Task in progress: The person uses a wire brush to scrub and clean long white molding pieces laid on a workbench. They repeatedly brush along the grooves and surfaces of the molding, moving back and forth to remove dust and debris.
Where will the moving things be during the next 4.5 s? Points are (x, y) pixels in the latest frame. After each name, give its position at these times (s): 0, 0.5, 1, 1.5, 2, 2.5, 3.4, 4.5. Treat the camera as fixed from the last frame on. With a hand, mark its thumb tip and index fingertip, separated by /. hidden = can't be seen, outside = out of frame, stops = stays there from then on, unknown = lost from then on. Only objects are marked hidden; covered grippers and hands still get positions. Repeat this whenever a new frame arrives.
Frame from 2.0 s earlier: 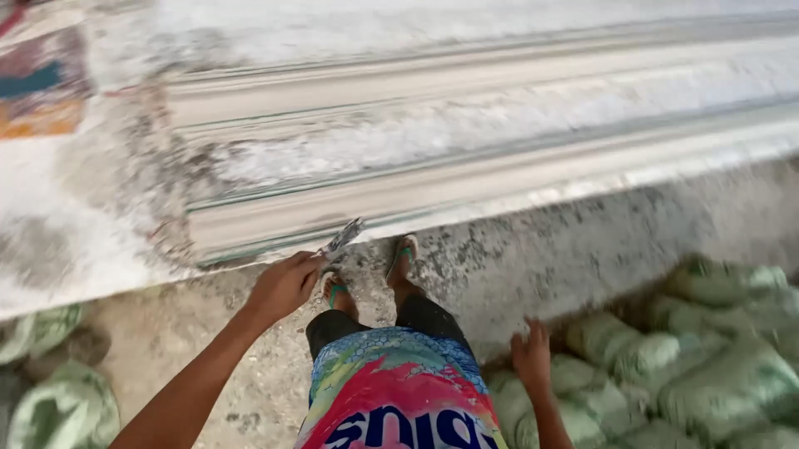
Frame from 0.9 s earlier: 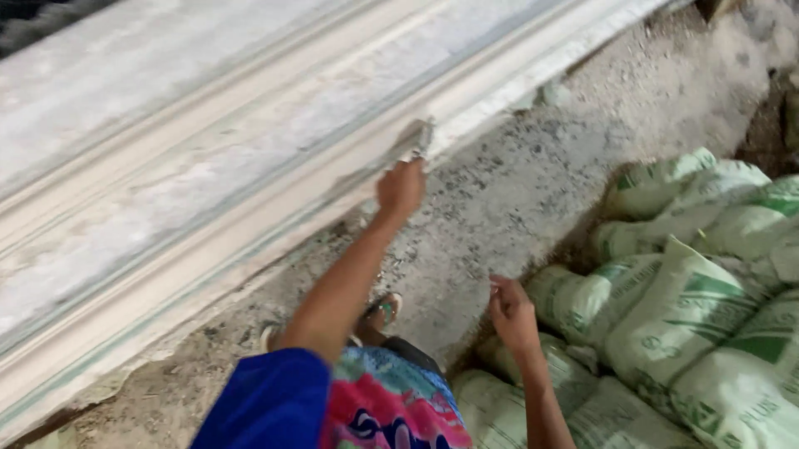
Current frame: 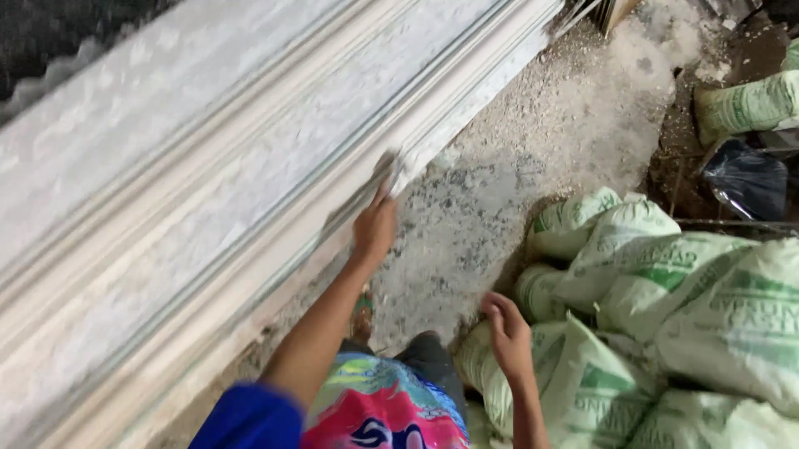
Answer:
small plaster-covered metal scraper/brush: (388, 182) (478, 92) (519, 56) (540, 31) (554, 25) (549, 88) (471, 302) outside
left hand: (385, 213)/(389, 216) (482, 115)/(482, 124) (529, 80)/(529, 78) (553, 58)/(553, 54) (557, 42)/(547, 39) (569, 123)/(568, 96) (494, 295)/(489, 300) outside
right hand: (492, 307)/(486, 297) (535, 185)/(527, 185) (585, 46)/(564, 62) (588, 22)/(564, 38) (584, 24)/(559, 35) (551, 1)/(525, 7) (472, 168)/(468, 171) outside

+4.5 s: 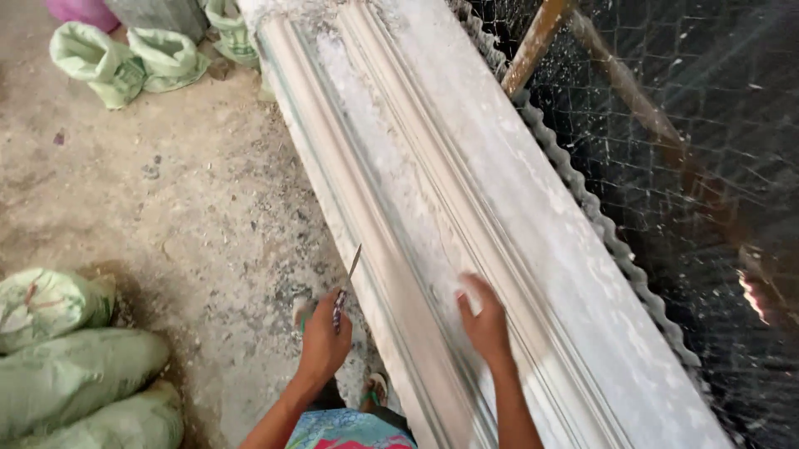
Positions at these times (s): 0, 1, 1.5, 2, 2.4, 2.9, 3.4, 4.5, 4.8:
small plaster-covered metal scraper/brush: (345, 286) (373, 84) (357, 43) (326, 10) (361, 79) (409, 164) (429, 184) (472, 249) (471, 272)
left hand: (345, 313)/(341, 289) (376, 111)/(371, 91) (360, 68)/(356, 52) (323, 27)/(319, 15) (337, 76)/(348, 83) (385, 159)/(393, 169) (405, 174)/(411, 182) (448, 239)/(456, 247) (456, 265)/(462, 272)
right hand: (461, 295)/(462, 277) (428, 145)/(438, 135) (430, 148)/(441, 134) (430, 153)/(438, 137) (380, 206)/(406, 212) (352, 207)/(394, 240) (356, 215)/(400, 251) (417, 331)/(455, 386) (423, 333)/(457, 387)

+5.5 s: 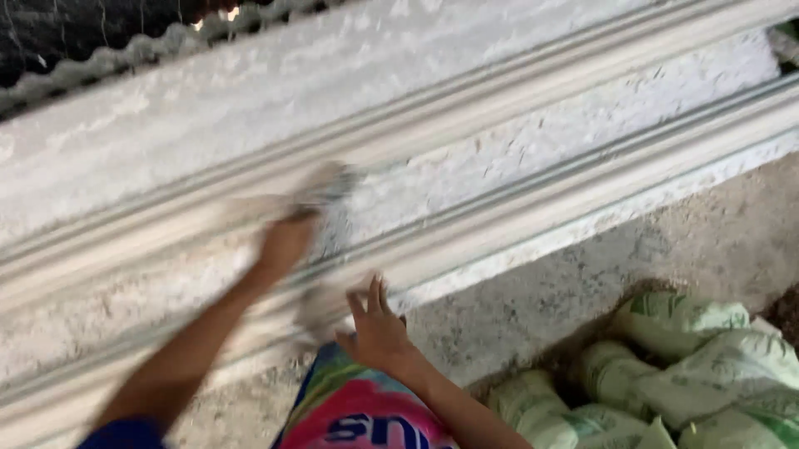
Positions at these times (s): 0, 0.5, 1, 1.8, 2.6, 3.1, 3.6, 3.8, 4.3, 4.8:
small plaster-covered metal scraper/brush: (321, 200) (443, 154) (665, 73) outside (447, 390) outside outside outside outside outside
left hand: (307, 228)/(319, 215) (433, 170)/(432, 169) (651, 110)/(654, 100) outside (466, 397)/(455, 396) outside outside outside outside outside
right hand: (333, 335)/(348, 291) (630, 218)/(634, 203) (754, 118)/(760, 105) (749, 103)/(757, 91) (653, 160)/(662, 148) outside outside (6, 432)/outside outside outside

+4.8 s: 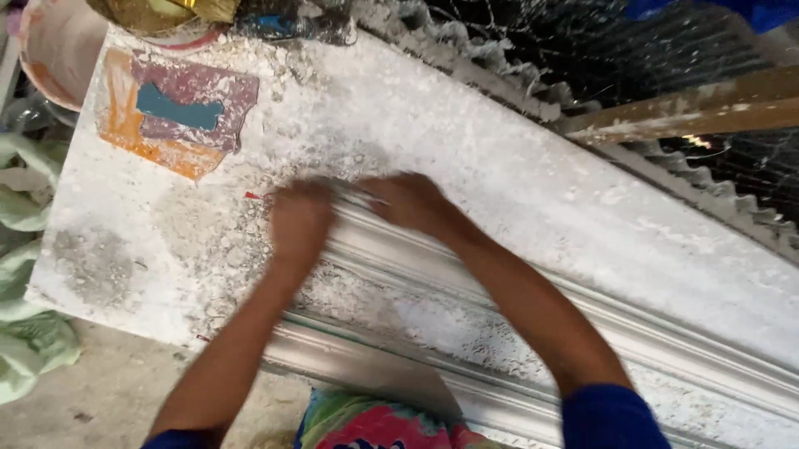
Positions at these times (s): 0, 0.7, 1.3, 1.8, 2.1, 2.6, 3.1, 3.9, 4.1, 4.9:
small plaster-covered metal scraper/brush: (350, 193) (445, 232) (653, 313) (698, 329) (776, 365) outside outside outside outside outside
left hand: (314, 201)/(314, 205) (427, 236)/(435, 226) (637, 307)/(637, 305) (688, 332)/(680, 324) (786, 379)/(754, 350) (797, 371)/(785, 363) outside outside outside outside
right hand: (367, 203)/(356, 188) (616, 350)/(649, 347) (630, 370)/(659, 379) (631, 370)/(653, 376) (652, 412)/(675, 404) outside outside outside outside outside

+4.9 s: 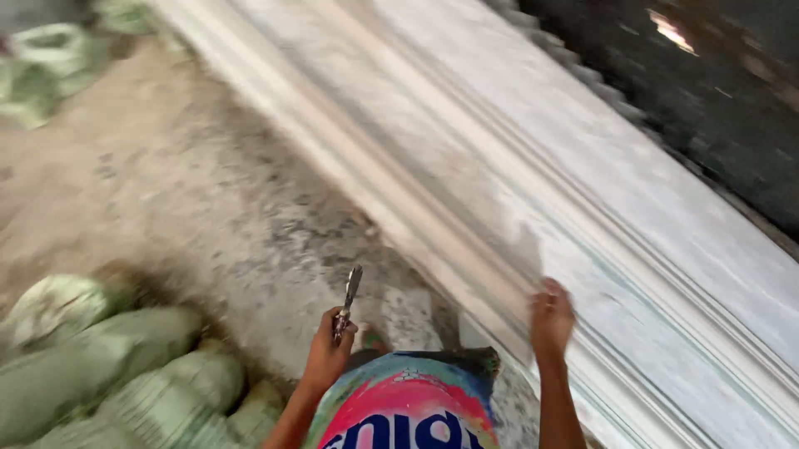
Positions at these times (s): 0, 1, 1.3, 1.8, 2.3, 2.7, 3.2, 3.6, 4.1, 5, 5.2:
small plaster-covered metal scraper/brush: (347, 303) (216, 42) outside outside outside outside outside outside outside outside outside
left hand: (352, 323)/(349, 311) (194, 25)/(200, 23) outside outside outside outside outside outside outside outside outside
right hand: (560, 294)/(555, 282) (226, 59)/(225, 38) (256, 10)/(258, 3) outside outside outside outside outside (218, 4)/outside (268, 69)/(308, 103) (274, 73)/(311, 107)

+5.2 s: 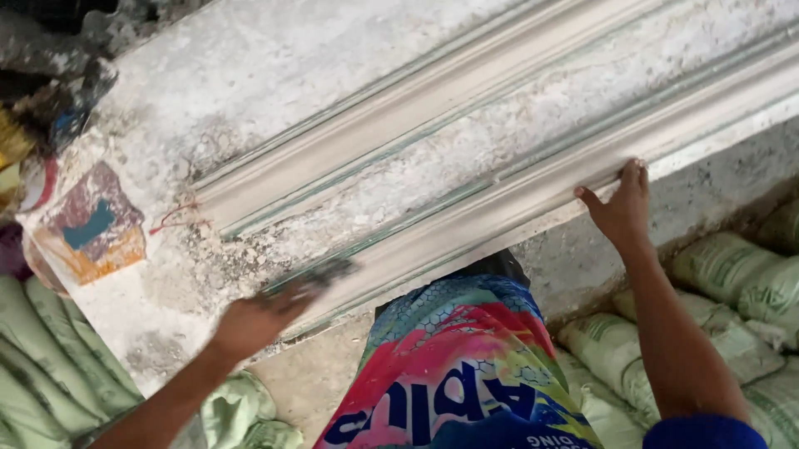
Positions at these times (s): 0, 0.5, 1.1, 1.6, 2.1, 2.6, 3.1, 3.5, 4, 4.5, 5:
small plaster-covered metal scraper/brush: (315, 282) (440, 200) (660, 89) (601, 148) (728, 68) outside (770, 52) outside outside outside outside
left hand: (285, 296)/(327, 284) (433, 220)/(447, 204) (648, 104)/(653, 89) (576, 166)/(607, 151) (728, 78)/(723, 64) outside (735, 65)/(796, 48) outside outside outside outside
right hand: (577, 192)/(636, 160) (579, 187)/(633, 160) (592, 185)/(633, 159) (756, 107)/outside (761, 103)/outside (754, 112)/outside outside outside outside outside outside

